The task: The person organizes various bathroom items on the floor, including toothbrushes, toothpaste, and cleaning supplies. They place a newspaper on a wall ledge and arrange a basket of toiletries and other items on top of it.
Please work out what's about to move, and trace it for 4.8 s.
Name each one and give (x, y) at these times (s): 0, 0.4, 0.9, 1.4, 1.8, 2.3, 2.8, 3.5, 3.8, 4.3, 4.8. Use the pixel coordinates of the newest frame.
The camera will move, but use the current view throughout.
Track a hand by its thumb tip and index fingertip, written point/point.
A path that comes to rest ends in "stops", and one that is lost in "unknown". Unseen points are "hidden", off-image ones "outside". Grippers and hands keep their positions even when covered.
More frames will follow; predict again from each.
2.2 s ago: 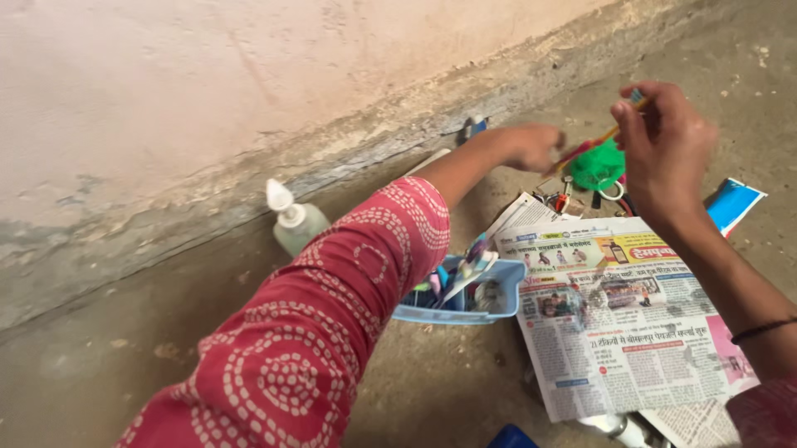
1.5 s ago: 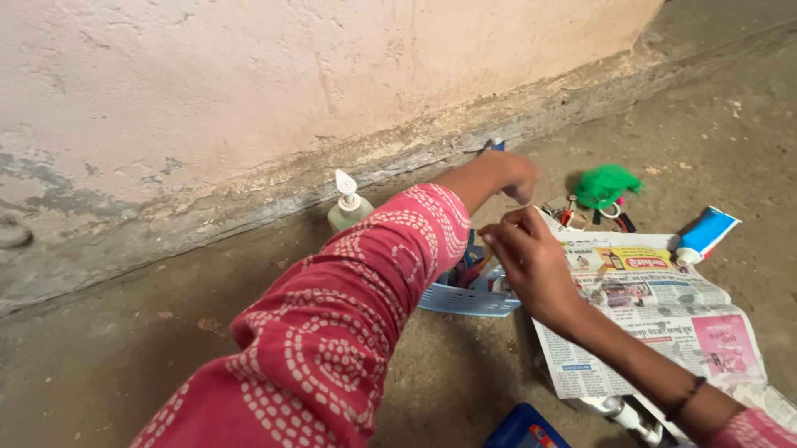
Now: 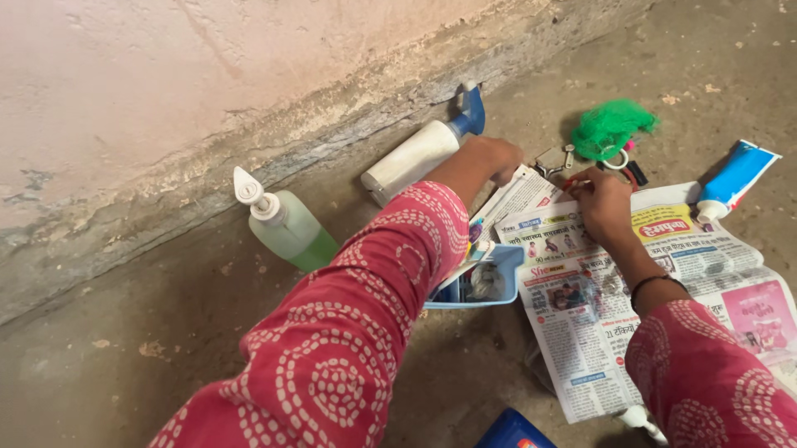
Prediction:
slim black grooming tool: hidden hidden hidden hidden hidden hidden (552, 175) (571, 167) (605, 144) (523, 222) (509, 259)
small orange trinket: (569, 185) (579, 182) (565, 202) (496, 246) hidden hidden hidden hidden hidden hidden hidden
left hand: (492, 182)/(495, 177) (512, 181)/(517, 169) (545, 187)/(544, 184) (522, 176)/(523, 177) (524, 183)/(527, 181) (522, 195)/(520, 187) (513, 182)/(523, 169) (524, 182)/(520, 176) (531, 172)/(528, 166) (532, 161)/(529, 157) (524, 161)/(526, 154)
right hand: (576, 190)/(575, 179) (583, 184)/(584, 177) (574, 212)/(563, 212) (494, 267)/(504, 249) (493, 274)/(497, 253) (584, 213)/(591, 207) (557, 184)/(568, 158) (587, 156)/(588, 155) (654, 133)/(648, 129) (553, 216)/(539, 210) (527, 248)/(519, 245)

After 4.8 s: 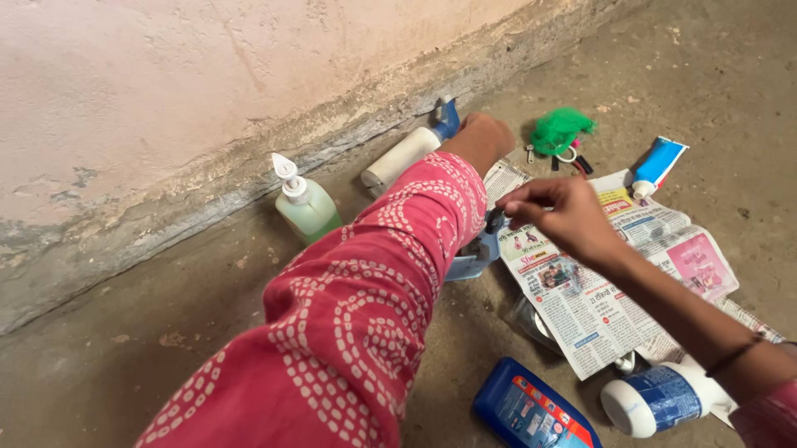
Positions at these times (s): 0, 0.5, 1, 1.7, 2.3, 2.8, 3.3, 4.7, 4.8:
green mesh scrubber: (559, 131) (559, 131) (559, 131) (559, 131) (559, 131) (559, 131) (559, 131) (554, 121) (544, 114)
slim black grooming tool: (496, 220) hidden hidden hidden hidden (472, 239) stops
left hand: (493, 152)/(493, 147) (499, 174)/(504, 165) (495, 188)/(500, 179) (496, 190)/(495, 186) (504, 196)/(504, 188) (489, 180)/(497, 169) (481, 168)/(485, 161) (514, 168)/(515, 148) (532, 148)/(524, 116)
right hand: (510, 206)/(503, 207) (482, 231)/(475, 224) (595, 160)/(596, 157) (581, 168)/(592, 168) (573, 162)/(584, 160) (526, 144)/(534, 144) (489, 226)/(486, 216) (529, 168)/(538, 149) (522, 168)/(538, 138)

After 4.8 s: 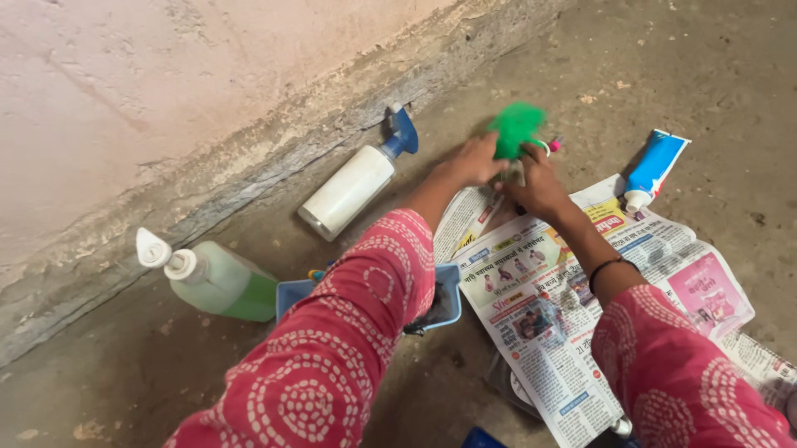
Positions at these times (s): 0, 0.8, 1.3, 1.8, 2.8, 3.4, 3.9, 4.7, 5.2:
green mesh scrubber: (516, 129) (499, 168) (421, 162) stops
left hand: (509, 166)/(497, 127) (501, 156)/(485, 132) (475, 157)/(484, 148) (491, 175)/(496, 173) (469, 180)/(477, 169) (473, 214)/(479, 207) (458, 195)/(465, 189) (475, 187)/(487, 168) (489, 182)/(492, 177)
right hand: (499, 190)/(515, 153) (530, 168)/(533, 160) (526, 190)/(534, 174) (510, 178)/(518, 176) (497, 188)/(495, 176) (428, 320)/(422, 300) (533, 212)/(537, 193) (489, 181)/(487, 156) (498, 187)/(501, 184)

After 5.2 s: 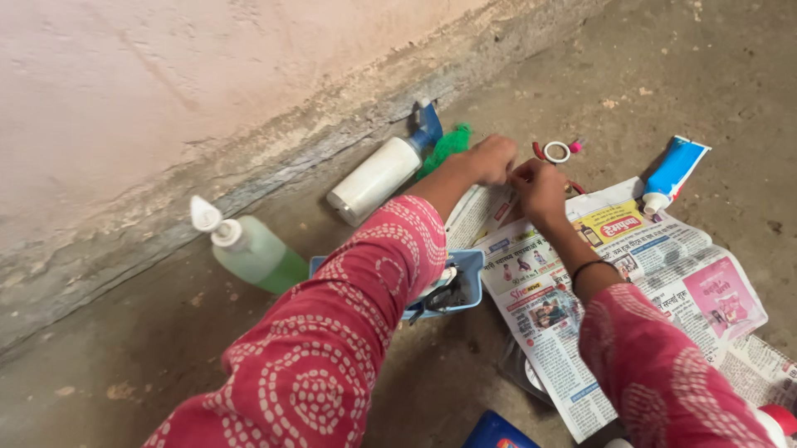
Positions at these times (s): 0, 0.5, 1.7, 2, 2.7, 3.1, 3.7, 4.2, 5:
small white tube: hidden hidden hidden hidden hidden (507, 220) (514, 197) (517, 157) (519, 156)
newspaper sheet with pink and yellow ads: (610, 296) (610, 296) (610, 296) (625, 277) (630, 286) (637, 282) (648, 279) (644, 288) (644, 288)
newspaper sheet with car picture: (479, 214) (479, 214) (479, 214) (479, 214) (479, 214) (479, 214) (511, 265) (509, 258) (509, 258)
left hand: (503, 175)/(507, 170) (494, 196)/(498, 202) (488, 193)/(504, 180) (485, 212)/(480, 209) (481, 205)/(497, 184) (487, 226)/(488, 210) (480, 217)/(484, 215) (474, 193)/(477, 185) (469, 185)/(475, 180)
right hand: (513, 180)/(516, 177) (506, 224)/(497, 225) (528, 197)/(530, 187) (507, 211)/(523, 198) (513, 209)/(534, 191) (523, 232)/(528, 200) (506, 229)/(497, 226) (516, 204)/(528, 193) (517, 181)/(532, 162)

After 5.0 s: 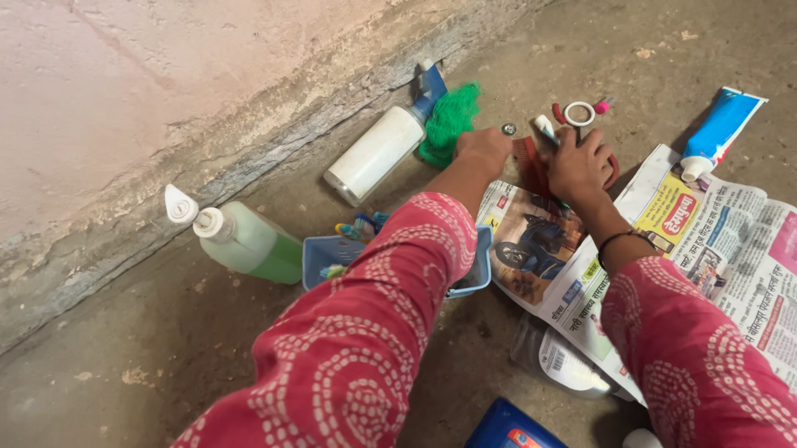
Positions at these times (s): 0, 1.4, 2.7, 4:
small white tube: (547, 128) (488, 146) hidden hidden
left hand: (489, 161)/(496, 155) (489, 123)/(482, 123) (482, 162)/(500, 170) (516, 205)/(540, 168)
right hand: (543, 156)/(562, 134) (482, 154)/(503, 116) (498, 172)/(518, 151) (593, 207)/(602, 188)

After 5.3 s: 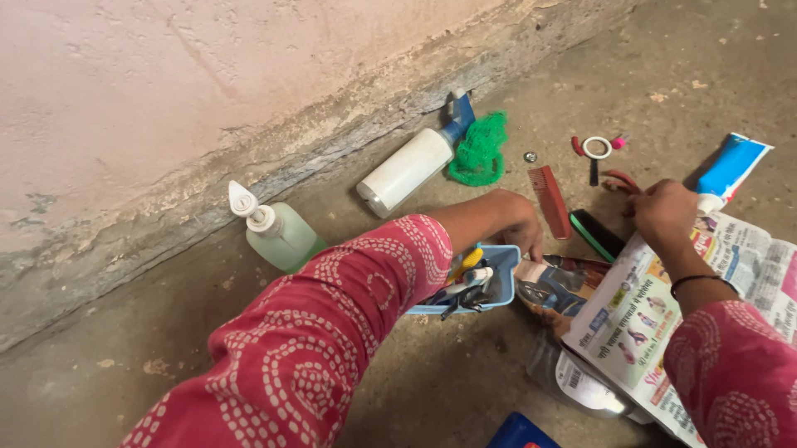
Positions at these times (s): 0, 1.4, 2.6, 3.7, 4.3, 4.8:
newspaper sheet with pink and yellow ads: (691, 311) (726, 333) stops
curved red plastic piece: (624, 180) (558, 245) hidden hidden hidden hidden
left hand: (505, 262)/(535, 273) (514, 251)/(526, 250) (558, 224)/(562, 208) (544, 197)/(548, 202) (526, 204)/(520, 197) (505, 176)/(516, 164)
right hand: (630, 201)/(646, 203) (575, 262)/(584, 263) (619, 198)/(629, 172) (562, 189)/(561, 181) (549, 249)/(531, 243) (545, 182)/(548, 152)

